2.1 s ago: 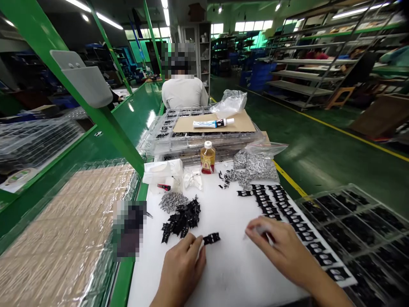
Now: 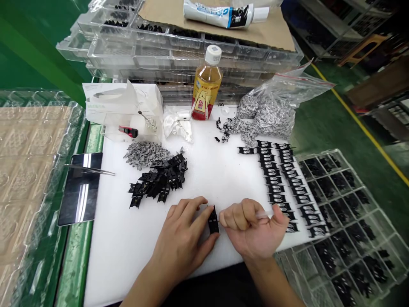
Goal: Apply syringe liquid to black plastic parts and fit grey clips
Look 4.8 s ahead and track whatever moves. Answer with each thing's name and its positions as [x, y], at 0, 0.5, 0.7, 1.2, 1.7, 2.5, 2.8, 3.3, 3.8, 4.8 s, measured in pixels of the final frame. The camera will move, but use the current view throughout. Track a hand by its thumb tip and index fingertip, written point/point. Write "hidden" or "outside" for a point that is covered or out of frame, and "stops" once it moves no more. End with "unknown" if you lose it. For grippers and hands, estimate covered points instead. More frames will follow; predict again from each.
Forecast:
clear syringe: [258, 217] [260, 219] [261, 219] [262, 220] [273, 230] [264, 218] [264, 218] [260, 229] [261, 218] [259, 221]
right hand: [277, 202]/[257, 225] [279, 205]/[259, 227] [280, 206]/[260, 228] [282, 210]/[259, 229] [311, 228]/[269, 237] [288, 209]/[261, 227] [288, 210]/[261, 228] [284, 226]/[253, 241] [286, 208]/[259, 230] [280, 212]/[256, 232]

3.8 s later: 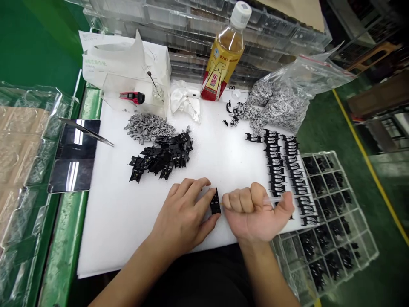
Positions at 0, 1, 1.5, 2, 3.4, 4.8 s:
clear syringe: [264, 200] [262, 203] [263, 204] [262, 206] [260, 215] [236, 144]
left hand: [215, 212]/[216, 192] [215, 211]/[216, 192] [216, 211]/[216, 192] [216, 211]/[216, 192] [216, 211]/[216, 192] [215, 219]/[207, 198]
right hand: [294, 190]/[262, 211] [288, 193]/[259, 213] [286, 195]/[259, 214] [288, 197]/[259, 215] [283, 210]/[252, 224] [184, 167]/[183, 171]

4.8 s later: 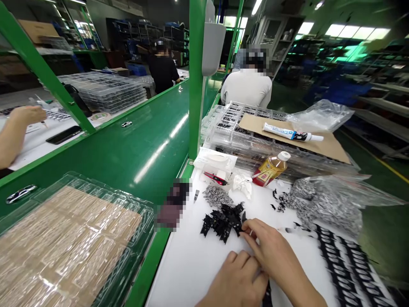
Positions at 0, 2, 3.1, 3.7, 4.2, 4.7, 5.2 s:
black plastic part: [267, 294] [270, 292] [270, 286] stops
left hand: outside/[262, 279] outside/[267, 282] [270, 299]/[272, 278] [270, 297]/[273, 275] [267, 291]/[275, 273] stops
right hand: [246, 233]/[244, 236] [288, 295]/[283, 290] [280, 289]/[274, 295] [283, 292]/[278, 297] [294, 205]/[298, 201] [291, 203]/[293, 197] [290, 205]/[291, 198]

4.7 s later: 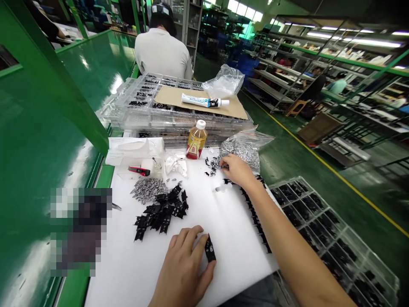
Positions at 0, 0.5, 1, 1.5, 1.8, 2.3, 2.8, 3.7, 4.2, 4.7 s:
small grey clip: hidden hidden hidden [219, 243] [224, 249] [222, 251] [209, 251] hidden hidden hidden
left hand: [206, 258]/[210, 238] [206, 260]/[210, 238] [207, 261]/[211, 239] [211, 261]/[212, 239] [211, 262]/[212, 240] [212, 262]/[212, 240] [212, 261]/[212, 241] [205, 253]/[209, 249] [80, 223]/[70, 214] [92, 217]/[80, 209]
right hand: [219, 169]/[220, 163] [218, 171]/[218, 165] [227, 170]/[228, 168] [226, 246]/[220, 248] [228, 249]/[221, 246] [229, 249]/[223, 251] [217, 251]/[210, 254] [221, 251]/[212, 241] [219, 252]/[212, 246] [217, 252]/[211, 245]

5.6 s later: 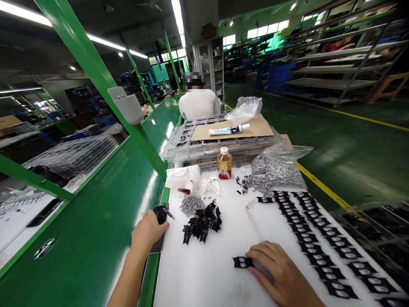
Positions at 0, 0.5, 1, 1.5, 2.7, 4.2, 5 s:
black plastic part: [243, 262] [244, 262] [244, 261] [243, 263] [244, 262] [234, 258] [242, 271]
right hand: [253, 266]/[246, 257] [252, 267]/[246, 257] [253, 267]/[245, 257] [252, 268]/[247, 258] [253, 267]/[246, 257] [246, 277]/[239, 267] [257, 286]/[248, 267]

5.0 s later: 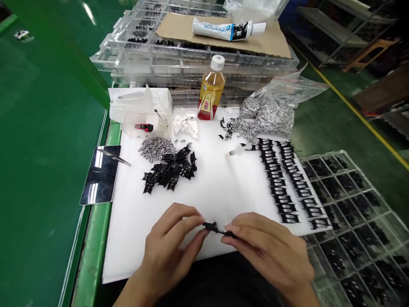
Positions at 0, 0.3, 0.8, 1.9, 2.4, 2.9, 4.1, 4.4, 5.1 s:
black plastic part: [217, 229] [217, 242] [216, 247] [227, 241] [270, 167] [251, 152] stops
clear syringe: [236, 151] [236, 151] [236, 151] [236, 151] [236, 151] [236, 151] [293, 208] [260, 200] [263, 206]
left hand: [202, 232]/[208, 223] [200, 235]/[213, 234] [216, 257]/[213, 236] [208, 241]/[227, 245] unknown
right hand: [232, 240]/[231, 231] [244, 281]/[232, 268] [240, 252]/[231, 247] [248, 249]/[245, 245] [280, 172]/[279, 167] [254, 153]/[256, 144] [277, 203]/[272, 206] [287, 184]/[261, 203] [273, 188]/[258, 216]

